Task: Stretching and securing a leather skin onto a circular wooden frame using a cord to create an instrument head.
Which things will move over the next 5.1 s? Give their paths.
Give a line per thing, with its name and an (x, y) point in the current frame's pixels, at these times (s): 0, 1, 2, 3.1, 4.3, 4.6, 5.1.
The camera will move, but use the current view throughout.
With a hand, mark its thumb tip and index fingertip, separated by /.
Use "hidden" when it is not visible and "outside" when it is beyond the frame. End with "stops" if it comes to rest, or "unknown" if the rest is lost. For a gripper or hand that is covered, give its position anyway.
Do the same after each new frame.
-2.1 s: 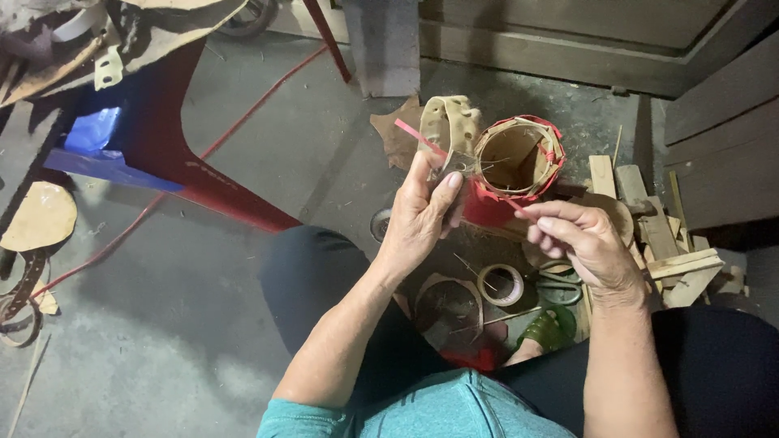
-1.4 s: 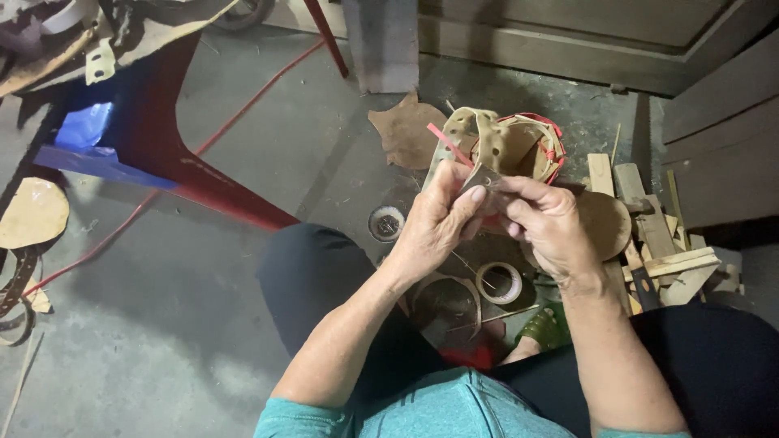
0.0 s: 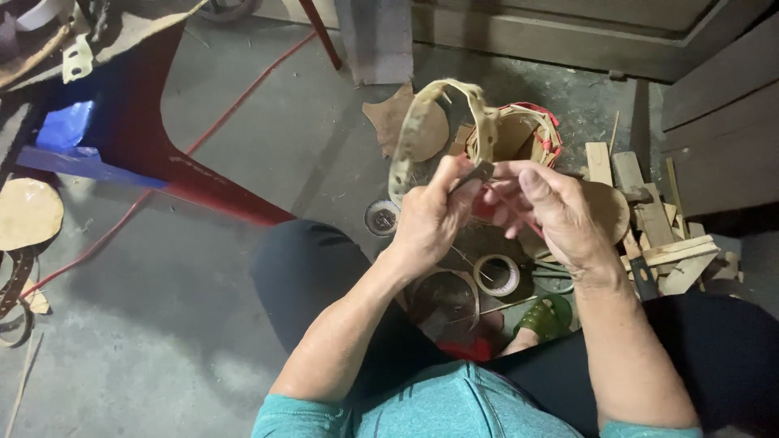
perforated hide strip: (453, 92) (479, 101) (494, 142) (481, 163) (425, 102) (413, 104) (422, 106)
red plastic cord: (502, 189) (533, 253) (557, 265) (623, 215) (386, 110) (362, 127) (404, 156)
left hand: (478, 185)/(475, 174) (489, 197)/(482, 186) (467, 174)/(474, 188) (501, 219)/(499, 221) (463, 206)/(453, 200) (460, 201)/(458, 180) (422, 186)/(412, 168)
right hand: (527, 167)/(496, 169) (492, 186)/(500, 194) (506, 249)/(505, 229) (508, 196)/(501, 185) (458, 171)/(455, 182) (454, 174)/(456, 178) (490, 119)/(489, 96)

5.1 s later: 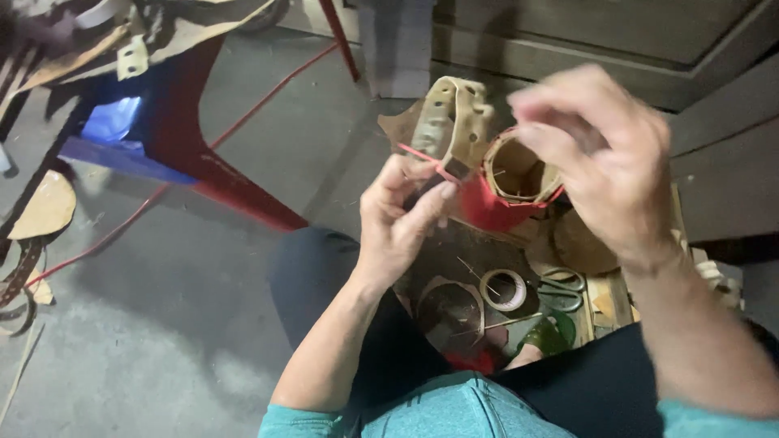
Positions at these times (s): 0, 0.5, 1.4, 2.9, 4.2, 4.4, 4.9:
perforated hide strip: (453, 116) (472, 128) (442, 63) (409, 129) (371, 109) (360, 110) (384, 134)
red plastic cord: (432, 163) (452, 170) (486, 182) (473, 166) (466, 179) (445, 191) (440, 185)
left hand: (448, 193)/(439, 175) (441, 175)/(429, 161) (490, 191)/(485, 172) (414, 146)/(415, 164) (402, 137)/(410, 139) (375, 127)/(385, 128) (351, 131)/(363, 131)
right hand: (521, 131)/(521, 109) (468, 188)/(470, 180) (493, 182)/(500, 191) (466, 182)/(461, 183) (474, 188)/(482, 193) (454, 199)/(456, 185) (451, 204)/(445, 207)

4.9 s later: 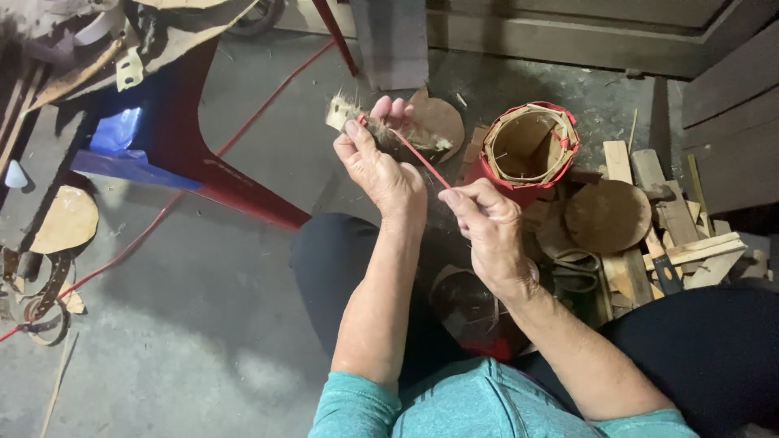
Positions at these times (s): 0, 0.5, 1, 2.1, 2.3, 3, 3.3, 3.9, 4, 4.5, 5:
perforated hide strip: (377, 127) (412, 145) (437, 152) (446, 150) (446, 148) (447, 154) (442, 149) (457, 157) (456, 157) (464, 155) (461, 139)
red plastic cord: (436, 174) (436, 173) (428, 178) (424, 171) (423, 169) (438, 172) (439, 169) (438, 173) (432, 173) (445, 168) (467, 137)
left hand: (344, 125)/(356, 124) (361, 129)/(375, 129) (358, 128)/(370, 132) (368, 129)/(377, 129) (365, 129)/(375, 129) (368, 138)/(381, 133) (365, 136)/(376, 134) (378, 140)/(389, 134) (375, 137)/(384, 133) (380, 139)/(394, 137) (389, 135)/(401, 156)
right hand: (448, 192)/(442, 196) (452, 191)/(449, 199) (459, 197)/(456, 196) (444, 187)/(440, 183) (435, 189)/(434, 181) (488, 176)/(485, 171) (497, 163)/(477, 166) (454, 187)/(457, 188) (447, 191)/(444, 184) (462, 162)/(464, 174) (487, 147)/(485, 184)

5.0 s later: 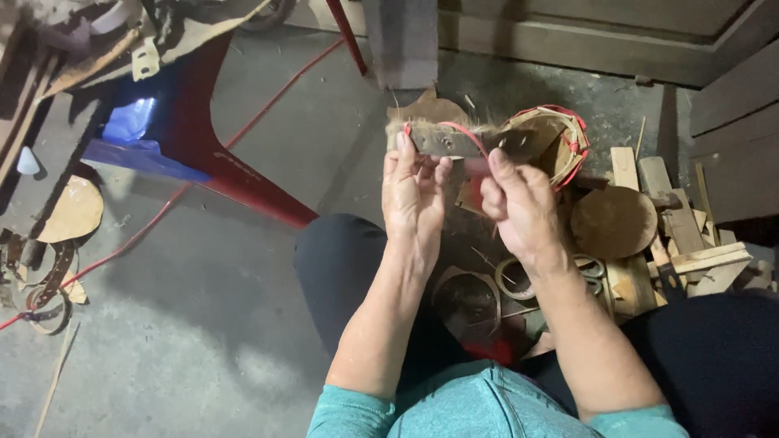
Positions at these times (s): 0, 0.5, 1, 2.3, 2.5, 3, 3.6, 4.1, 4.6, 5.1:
perforated hide strip: (469, 141) (426, 123) (453, 76) (670, 53) (692, 55) (683, 64) (651, 72) (631, 81) (643, 56) (733, 26)
red plastic cord: (475, 139) (501, 162) (629, 123) outside outside outside (745, 29) (599, 115) (690, 106) (746, 218)
left hand: (397, 135)/(408, 156) (415, 119)/(420, 137) (483, 120)/(470, 136) (718, 66)/(663, 64) (665, 183)/(657, 79) (651, 153)/(653, 99) (622, 165)/(619, 132) (596, 161)/(605, 125) (611, 140)/(629, 97) (636, 171)/(652, 173)
right hand: (495, 149)/(492, 187) (520, 163)/(506, 186) (660, 133)/(621, 139) (746, 89)/(739, 78) (754, 93)/(743, 85) (758, 98)/(741, 89) (701, 121)/(708, 110) (664, 133)/(670, 123) (663, 128)/(678, 114) (726, 141)/(710, 125)

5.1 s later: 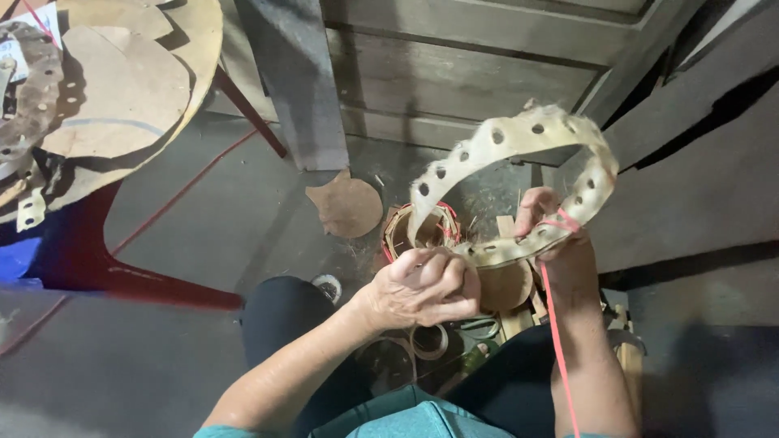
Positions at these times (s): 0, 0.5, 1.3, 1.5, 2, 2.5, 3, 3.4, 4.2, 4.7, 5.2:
perforated hide strip: (521, 176) (501, 171) (485, 179) (490, 181) (494, 198) (463, 167) (437, 167) (431, 169) (451, 220) (454, 292) (448, 293)
red plastic cord: (551, 310) (538, 315) (526, 216) (442, 185) (507, 226) (467, 225) (465, 223) (465, 226) (497, 227) (478, 230) (473, 219)
left hand: (466, 285)/(481, 282) (464, 273)/(473, 269) (457, 252)/(493, 234) (465, 253)/(510, 230) (470, 275)/(493, 234) (478, 215)/(469, 166) (465, 205)/(443, 165) (463, 202)/(439, 168) (452, 229)/(436, 214) (452, 264)/(477, 222) (467, 242)/(462, 220)
right hand: (534, 252)/(526, 237) (530, 252)/(542, 254) (507, 232)/(517, 226) (507, 234)/(519, 226) (516, 227)/(532, 217) (484, 219)/(466, 210) (472, 227)/(464, 232) (470, 235)/(467, 237) (475, 229)/(474, 236) (478, 242)/(477, 248) (484, 210)/(469, 212)

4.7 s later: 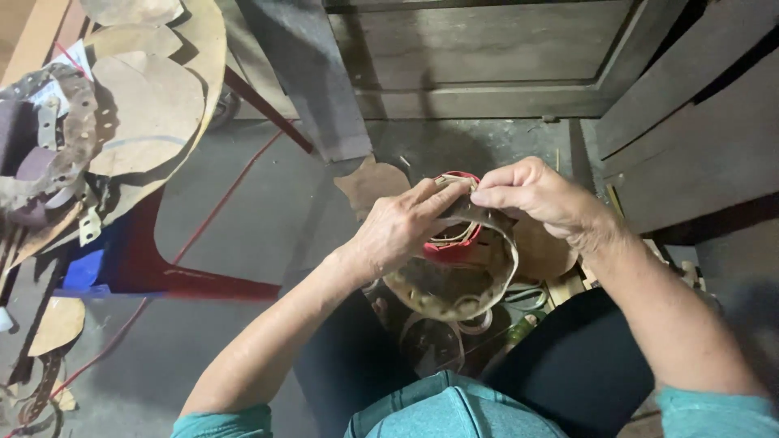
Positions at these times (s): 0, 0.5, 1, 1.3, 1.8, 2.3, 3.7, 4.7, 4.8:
perforated hide strip: (453, 249) (448, 252) (445, 241) (441, 209) (446, 201) (434, 220) (454, 245) (452, 236) (451, 230)
red plastic cord: (472, 186) (469, 178) (470, 167) (451, 190) (456, 197) (485, 193) (436, 198) (429, 221) (422, 225)
left hand: (448, 221)/(467, 176) (460, 197)/(457, 180) (440, 206)/(429, 194) (429, 196)/(424, 188) (439, 208)/(441, 198) (459, 232)/(454, 220) (443, 222)/(429, 203) (422, 207)/(417, 225) (416, 206)/(412, 222)
right hand: (474, 199)/(472, 204) (478, 167)/(465, 173) (491, 159)/(487, 156) (482, 200)/(477, 199) (482, 218)/(479, 213) (448, 208)/(447, 198) (442, 202)/(442, 201) (445, 238)/(439, 229) (442, 234)/(430, 227)

